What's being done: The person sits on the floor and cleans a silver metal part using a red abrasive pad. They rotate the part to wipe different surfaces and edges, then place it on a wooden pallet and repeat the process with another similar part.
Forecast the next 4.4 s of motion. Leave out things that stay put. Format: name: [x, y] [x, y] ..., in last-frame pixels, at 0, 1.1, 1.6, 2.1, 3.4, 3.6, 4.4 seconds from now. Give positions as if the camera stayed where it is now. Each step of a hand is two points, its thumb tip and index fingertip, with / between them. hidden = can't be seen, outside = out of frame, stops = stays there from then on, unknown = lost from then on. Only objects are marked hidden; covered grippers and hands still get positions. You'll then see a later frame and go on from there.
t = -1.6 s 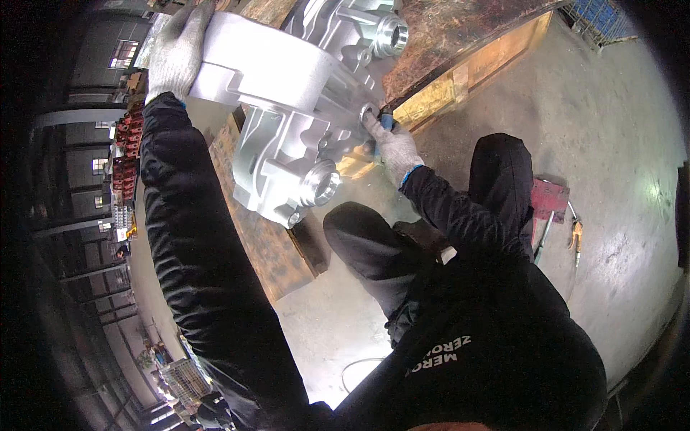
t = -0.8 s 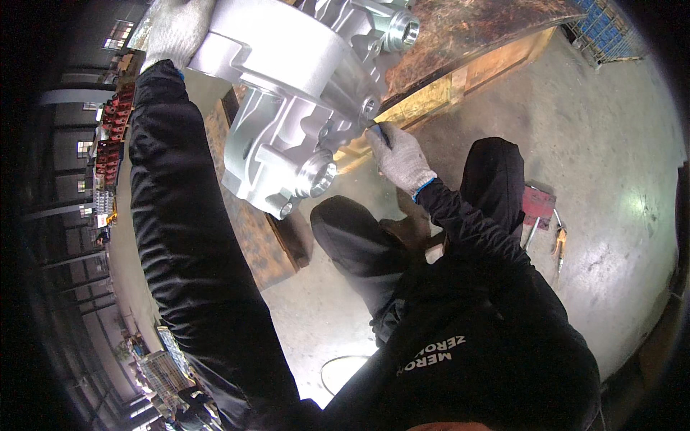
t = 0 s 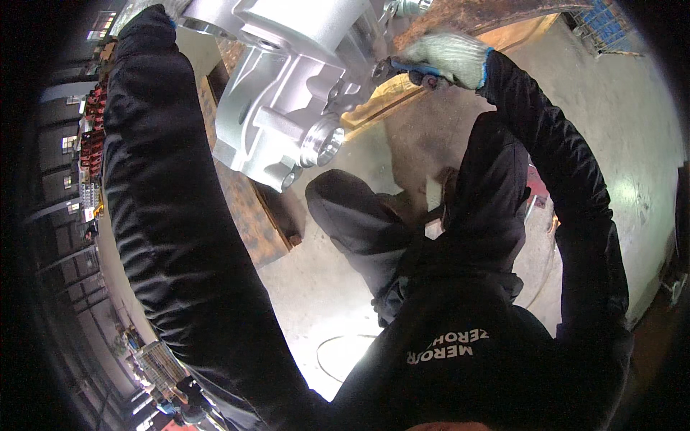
large silver metal casting: [302, 59] [307, 48] [312, 43] [305, 47] [317, 40] [312, 39] [316, 27]
blue-handled deburring tool: [412, 68] [448, 7] [433, 28] outside outside outside [455, 65]
right hand: [403, 63]/[413, 77] [447, 11]/[443, 5] [428, 28]/[438, 32] outside outside outside [450, 70]/[447, 49]

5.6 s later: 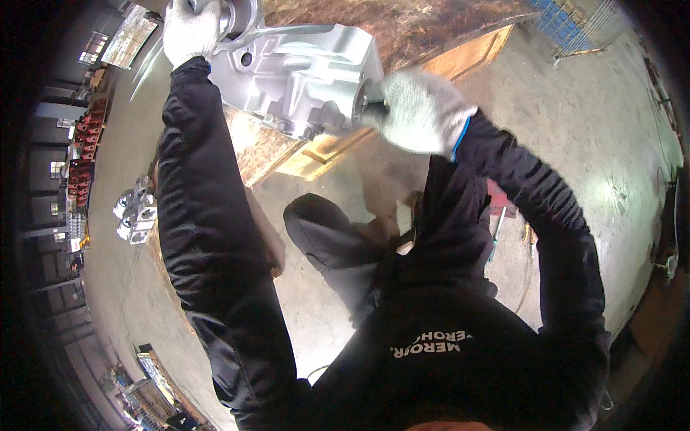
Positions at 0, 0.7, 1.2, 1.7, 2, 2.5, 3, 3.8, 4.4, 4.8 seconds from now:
large silver metal casting: [286, 70] [287, 71] [283, 69] [269, 67] [268, 69] [263, 71] [268, 71] [263, 68] [274, 66] [267, 65]
blue-handled deburring tool: [379, 108] [413, 78] [392, 122] [326, 7] [285, 3] [274, 27] [242, 42] outside outside [286, 21]
left hand: outside outside outside outside outside [185, 0]/outside outside [167, 10]/outside [161, 13]/outside [175, 9]/outside
right hand: [367, 114]/[376, 106] [387, 74]/[392, 74] [380, 120]/[375, 118] [312, 15]/[314, 1] [278, 8]/[284, 3] [277, 32]/[287, 30] [244, 53]/[260, 38] outside [280, 6]/[287, 3] [283, 24]/[280, 18]

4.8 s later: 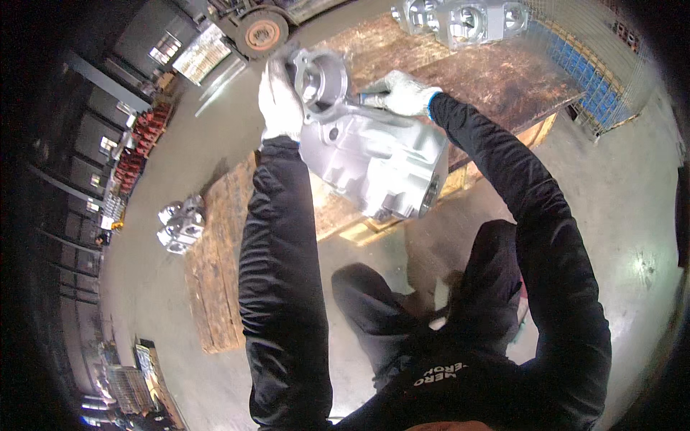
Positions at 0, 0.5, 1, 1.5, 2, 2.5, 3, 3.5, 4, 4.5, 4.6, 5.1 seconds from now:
large silver metal casting: [356, 140] [361, 146] [348, 151] [350, 151] [348, 152] [350, 153] [361, 154] [366, 156] [359, 153] [356, 158] stops
blue-handled deburring tool: [372, 96] [446, 145] [401, 121] [383, 114] [416, 151] [430, 183] [424, 183] [429, 198] [432, 203] [426, 222] stops
left hand: [279, 59]/[296, 45] [311, 68]/[290, 50] [318, 64]/[303, 45] [314, 64]/[301, 44] [311, 71]/[297, 46] [395, 152]/[399, 134] [396, 153]/[399, 146] [393, 148]/[400, 147] [388, 146]/[395, 143] stops
right hand: [370, 99]/[366, 91] [443, 138]/[434, 126] [398, 127]/[394, 115] [383, 120]/[374, 108] [421, 157]/[408, 142] [437, 186]/[425, 169] [428, 187]/[414, 168] [434, 200]/[421, 185] [435, 206]/[424, 194] [423, 225]/[426, 212] [419, 223]/[424, 211] [419, 219]/[425, 209]

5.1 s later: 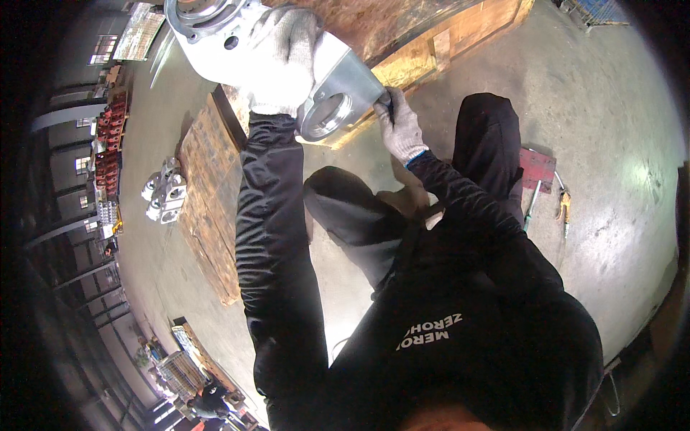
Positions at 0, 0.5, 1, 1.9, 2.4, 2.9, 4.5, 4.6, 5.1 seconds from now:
large silver metal casting: [270, 56] [273, 62] [276, 66] [277, 64] [274, 68] [275, 67] [300, 64] [300, 65] [317, 61]
blue-handled deburring tool: [386, 102] [383, 102] [381, 106] [380, 108] [367, 118] [357, 131] [381, 130] [379, 129] [373, 123]
left hand: [305, 31]/[309, 17] [306, 25]/[299, 6] [306, 18]/[310, 19] [306, 16]/[310, 17] [300, 22]/[303, 18] [305, 20]/[306, 15] [282, 135]/[263, 127] [280, 132]/[261, 123] [293, 113]/[277, 94]
right hand: [378, 104]/[384, 92] [375, 105]/[380, 92] [375, 111]/[384, 88] [373, 111]/[387, 88] [359, 121]/[369, 106] [355, 126]/[362, 111] [382, 133]/[380, 113] [380, 132]/[380, 111] [374, 122]/[386, 109]

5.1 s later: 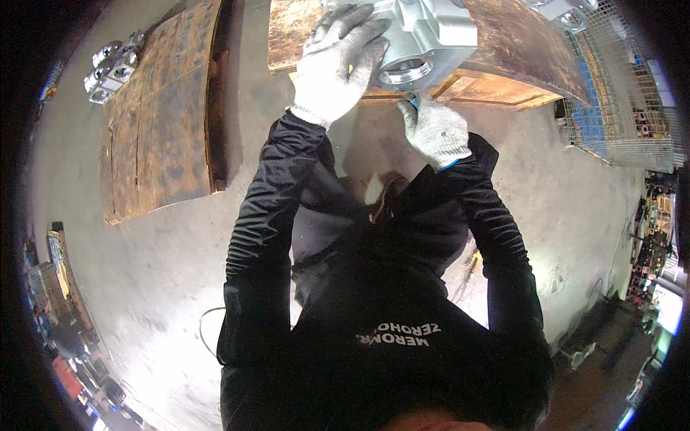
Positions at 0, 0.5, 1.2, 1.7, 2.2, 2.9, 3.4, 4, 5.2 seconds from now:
large silver metal casting: [410, 27] [405, 15] [390, 4] outside stops
blue-handled deburring tool: [414, 103] [407, 127] [399, 130] [471, 142] [474, 216] [442, 256] [447, 245] stops
red abrasive pad: hidden hidden hidden hidden hidden [419, 235] [410, 234] [540, 170] [382, 126]
left hand: [381, 45]/[389, 21] [380, 52]/[387, 27] [374, 46]/[382, 26] [378, 59]/[387, 25] [383, 51]/[389, 25] [396, 18]/outside [431, 85]/[435, 45] [410, 141]/[412, 117] [371, 134]/[372, 122]
right hand: [403, 103]/[417, 101] [398, 123]/[411, 118] [409, 106]/[401, 102] [456, 132]/[451, 130] [459, 211]/[462, 211] [430, 253]/[431, 254] [413, 243]/[426, 248] [549, 212]/[549, 201] [392, 136]/[409, 101]

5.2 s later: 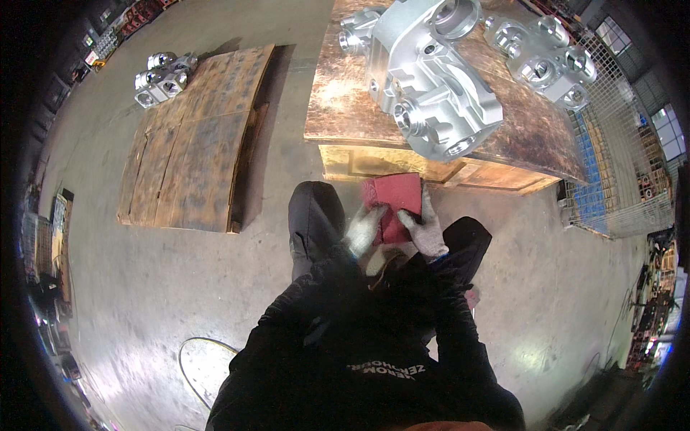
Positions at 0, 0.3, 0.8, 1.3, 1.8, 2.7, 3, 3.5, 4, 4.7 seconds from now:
red abrasive pad: [394, 205] [398, 207] [394, 210] [395, 206] [401, 211] [402, 207] [416, 210] [458, 154] [450, 167] [468, 166]
left hand: [383, 210]/[385, 200] [388, 201]/[396, 195] [389, 201]/[403, 204] [394, 204]/[385, 190] [396, 205]/[399, 200] [407, 195]/[407, 190] [417, 206]/[414, 193] [499, 103]/[502, 89] [493, 101]/[488, 95] [491, 100]/[486, 93]
right hand: [401, 215]/[420, 186] [406, 216]/[416, 189] [395, 220]/[411, 189] [398, 218]/[426, 189] [392, 222]/[428, 188] [386, 232]/[417, 185] [416, 227]/[426, 198] [469, 176]/[457, 154] [442, 179]/[438, 164] [483, 159]/[473, 150]

